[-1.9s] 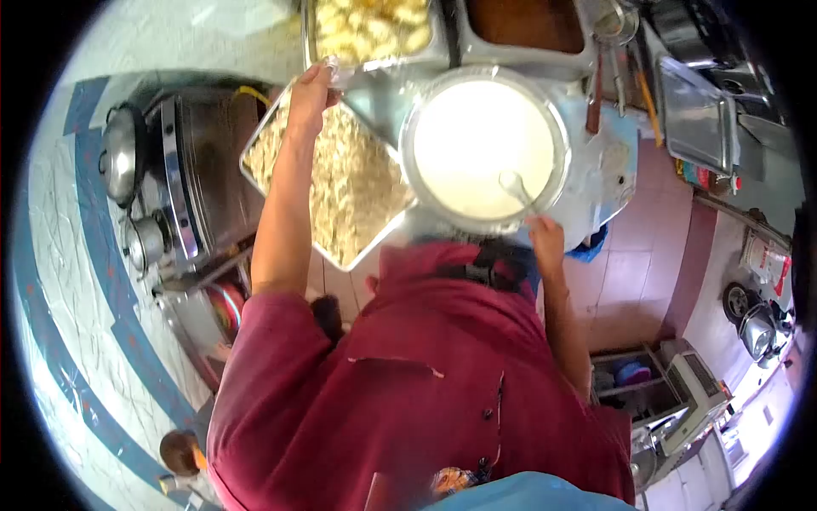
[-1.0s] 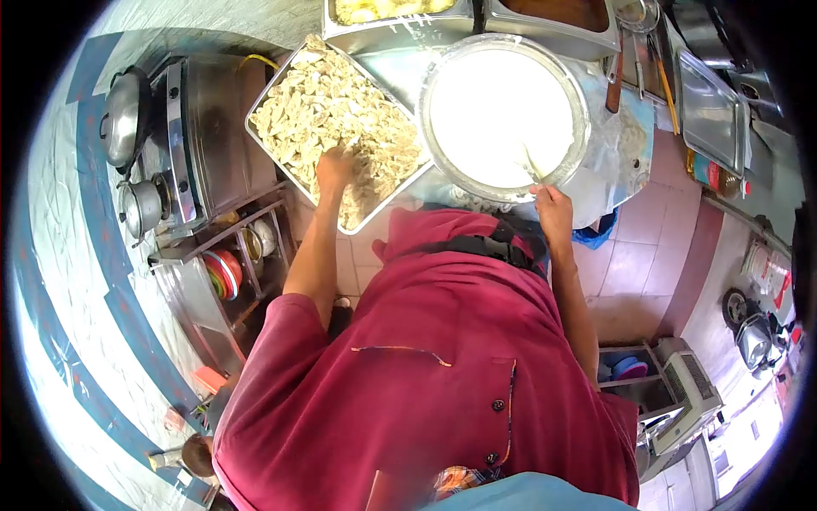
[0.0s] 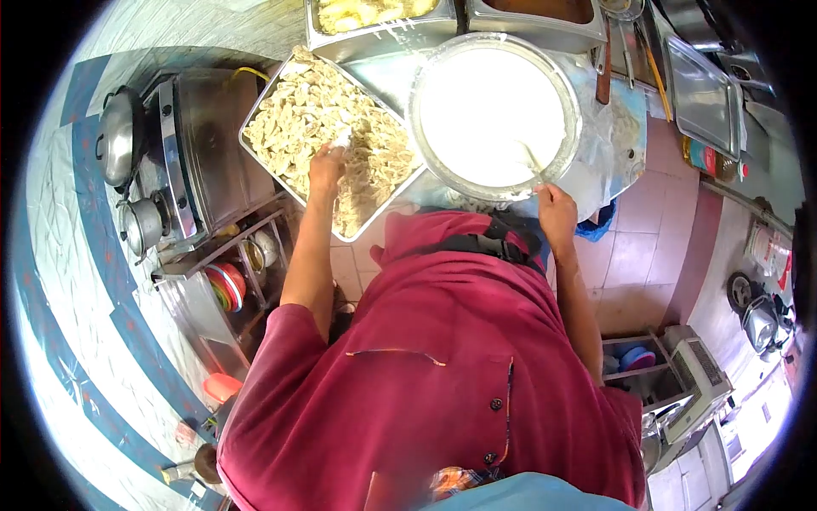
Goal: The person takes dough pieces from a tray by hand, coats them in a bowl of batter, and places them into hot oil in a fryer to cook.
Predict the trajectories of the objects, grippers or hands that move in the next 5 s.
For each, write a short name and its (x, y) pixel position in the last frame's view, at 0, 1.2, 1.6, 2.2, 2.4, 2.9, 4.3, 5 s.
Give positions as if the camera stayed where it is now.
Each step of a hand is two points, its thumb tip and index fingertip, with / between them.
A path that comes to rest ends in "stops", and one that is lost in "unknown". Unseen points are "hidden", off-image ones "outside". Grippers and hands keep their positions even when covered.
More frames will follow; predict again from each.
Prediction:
metal spoon: (534, 162) (544, 166) (548, 159) (544, 162) (536, 172) (507, 181) (529, 165) (513, 156)
pale dough piece: (341, 139) (497, 157) (491, 157) (490, 153) (486, 153) (501, 158) outside hidden
left hand: (343, 148)/(341, 143) (492, 161)/(490, 151) (485, 145)/(485, 155) (481, 142)/(483, 153) (474, 143)/(477, 152) (491, 149)/(496, 152) outside (302, 160)/(296, 157)
right hand: (545, 187)/(541, 188) (551, 195)/(551, 203) (550, 188)/(549, 194) (549, 191)/(550, 198) (544, 195)/(543, 199) (524, 192)/(520, 195) (545, 190)/(536, 193) (533, 179)/(524, 182)

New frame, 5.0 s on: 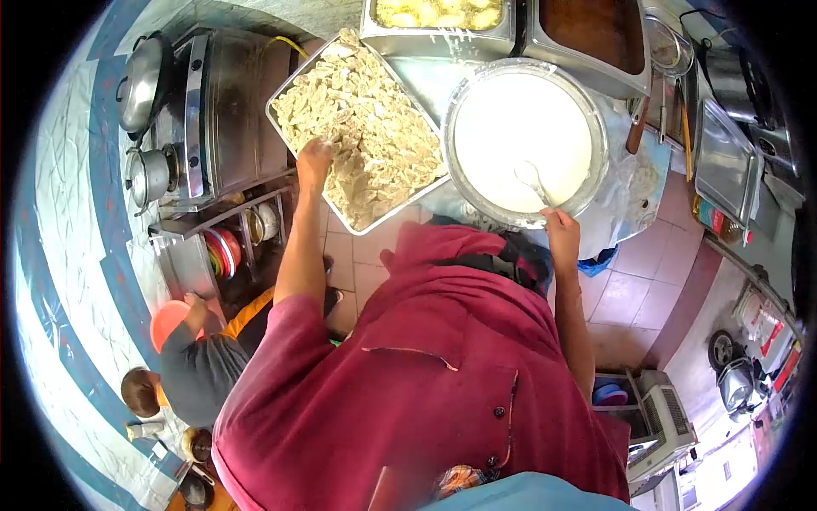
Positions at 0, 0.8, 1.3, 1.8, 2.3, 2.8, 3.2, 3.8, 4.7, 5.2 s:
metal spoon: (537, 187) (539, 198) (551, 197) (575, 202) (567, 203) (571, 200) (555, 208) (552, 207) (526, 193) (553, 199)
pale dough piece: hidden hidden (377, 151) (510, 171) (524, 186) (518, 184) (515, 182) (511, 179) (525, 174) (466, 11)
left hand: (329, 146)/(322, 142) (380, 173)/(368, 158) (371, 157)/(373, 145) (502, 178)/(504, 166) (517, 194)/(516, 176) (513, 172)/(514, 178) (511, 169)/(512, 173) (507, 164)/(510, 173) (520, 164)/(523, 173) (448, 8)/(454, 11)
right hand: (551, 212)/(542, 213) (547, 221)/(540, 222) (560, 226)/(552, 224) (577, 230)/(575, 235) (563, 229)/(562, 235) (569, 226)/(565, 229) (565, 229)/(560, 232) (562, 227)/(559, 229) (542, 214)/(535, 214) (560, 219)/(550, 222)

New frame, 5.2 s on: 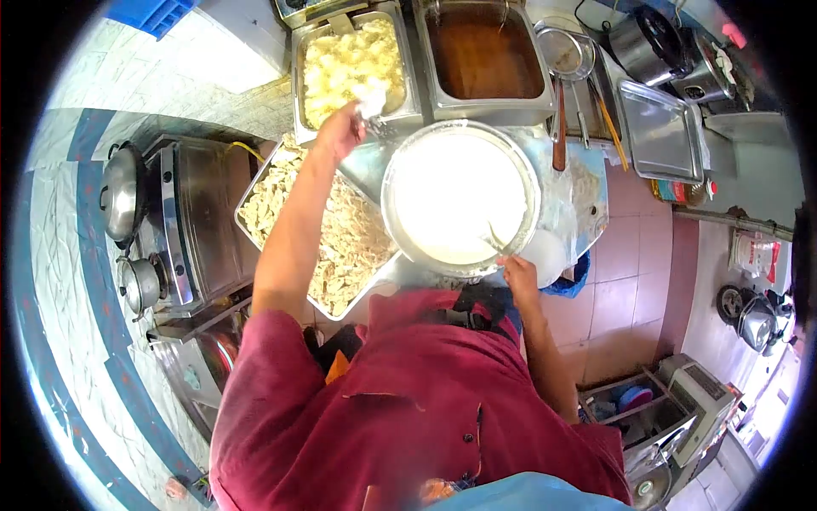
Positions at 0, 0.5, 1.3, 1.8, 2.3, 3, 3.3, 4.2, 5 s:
metal spoon: (495, 241) (499, 236) (479, 237) (484, 247) (483, 243) (485, 242) (493, 244) (476, 248) (494, 243)
pale dough piece: (373, 100) (368, 37) hidden hidden hidden hidden hidden hidden hidden
pale dough piece: hidden hidden hidden hidden hidden (354, 212) (436, 226) (457, 221) (452, 224)
left hand: (357, 102)/(364, 103) (359, 29)/(354, 30) (311, 247)/(302, 230) (312, 238)/(310, 224) (314, 242)/(313, 227) (345, 213)/(347, 207) (422, 223)/(431, 222) (456, 226)/(454, 219) (440, 216)/(450, 219)
right hand: (506, 258)/(498, 263) (514, 260)/(505, 265) (492, 254)/(486, 258) (496, 265)/(490, 269) (495, 260)/(489, 264) (493, 260)/(490, 263) (502, 259)/(499, 261) (491, 267)/(485, 271) (502, 262)/(504, 267)

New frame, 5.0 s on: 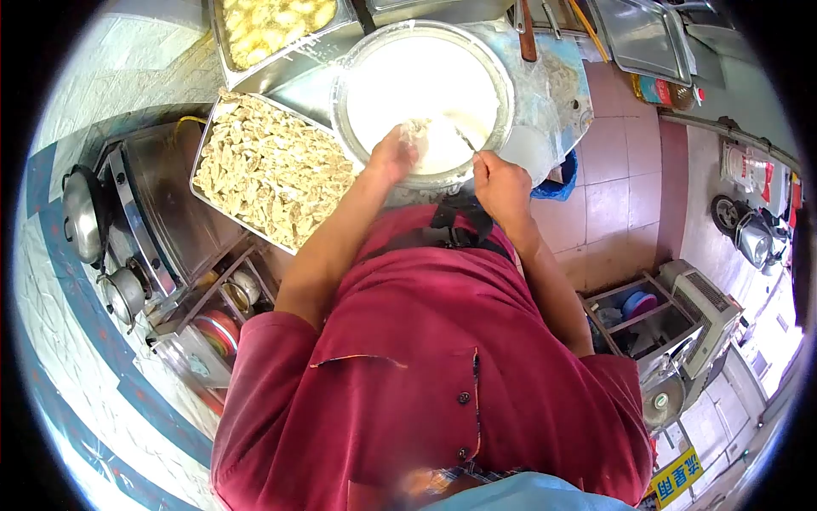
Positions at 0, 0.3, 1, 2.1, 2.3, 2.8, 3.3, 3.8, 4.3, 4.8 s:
metal spoon: (466, 139) (456, 140) (460, 136) (469, 142) (468, 143) (488, 135) (484, 137) stops
pale dough piece: (415, 130) (416, 134) (418, 134) (424, 139) (424, 141) (433, 143) (434, 146) (430, 146) (432, 146) (423, 137)
left hand: (400, 123)/(412, 125) (405, 128)/(418, 129) (411, 125)/(425, 126) (415, 130)/(426, 133) (414, 131)/(426, 133) (428, 155)/(421, 137) (426, 149)/(424, 142) (423, 139)/(425, 143) (420, 142)/(425, 141) (411, 135)/(419, 137)
right hand: (479, 160)/(482, 165) (474, 163)/(477, 171) (475, 159)/(480, 165) (484, 156)/(483, 156) (482, 158)/(481, 160) (502, 161)/(505, 169) (500, 161)/(502, 168) stops

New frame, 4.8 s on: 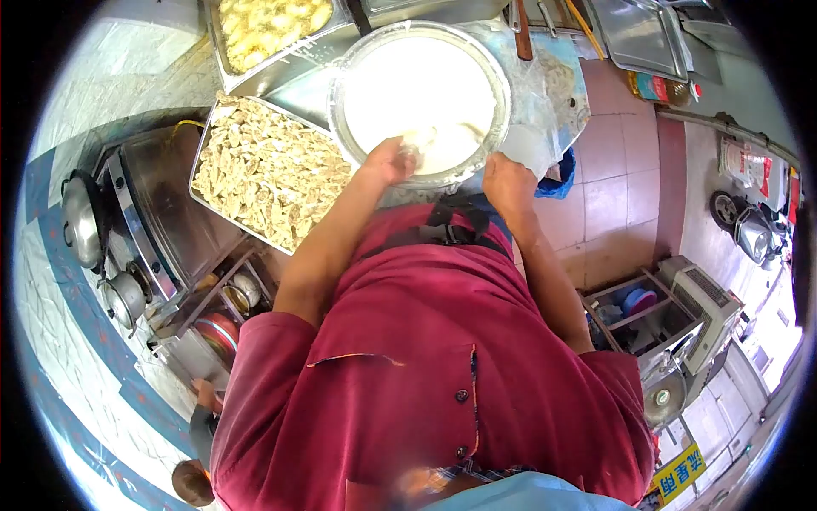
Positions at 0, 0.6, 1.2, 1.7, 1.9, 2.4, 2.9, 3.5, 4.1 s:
metal spoon: (477, 134) (477, 140) (453, 161) (446, 143) (452, 136) (472, 139) (469, 133) (457, 134) (461, 140)
pale dough piece: (420, 138) (413, 139) (418, 138) (420, 132) (417, 132) (293, 58) hidden hidden hidden
left hand: (408, 136)/(416, 138) (405, 132)/(410, 137) (410, 132)/(416, 138) (408, 128)/(419, 130) (408, 124)/(417, 129) (277, 66)/(287, 62) (227, 49)/(231, 50) (305, 205)/(295, 202) (317, 202)/(297, 195)
right hand: (492, 161)/(494, 166) (491, 162)/(493, 169) (473, 164)/(473, 167) (461, 157)/(455, 162) (467, 153)/(461, 159) (483, 157)/(478, 166) (490, 159)/(483, 165) (474, 149)/(474, 151) (478, 160)/(478, 160)

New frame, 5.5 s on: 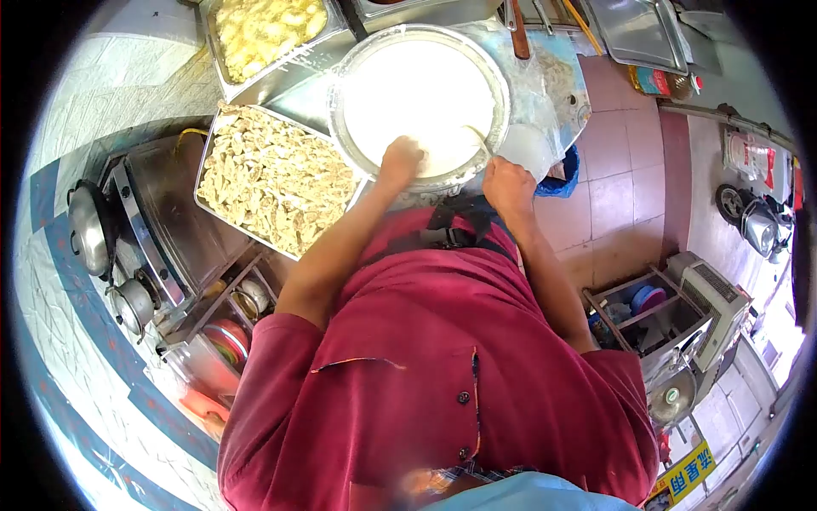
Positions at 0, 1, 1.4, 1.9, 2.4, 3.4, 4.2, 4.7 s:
metal spoon: (481, 138) (477, 137) (457, 154) (464, 149) (444, 158) (456, 139) (459, 137) (454, 148)
pale dough piece: (425, 148) (425, 147) (420, 146) (417, 143) (429, 140) outside hidden hidden
left hand: (417, 153)/(415, 142) (408, 139)/(418, 146) (411, 137)/(417, 144) (407, 136)/(413, 141) (421, 135)/(427, 134) outside (263, 181)/(255, 179) (256, 187)/(248, 179)
right hand: (491, 166)/(493, 171) (487, 162)/(489, 163) (480, 170)/(481, 172) (481, 169)/(484, 172) (468, 164)/(462, 168) (479, 162)/(471, 169) (481, 152)/(480, 148) (477, 162)/(477, 161)

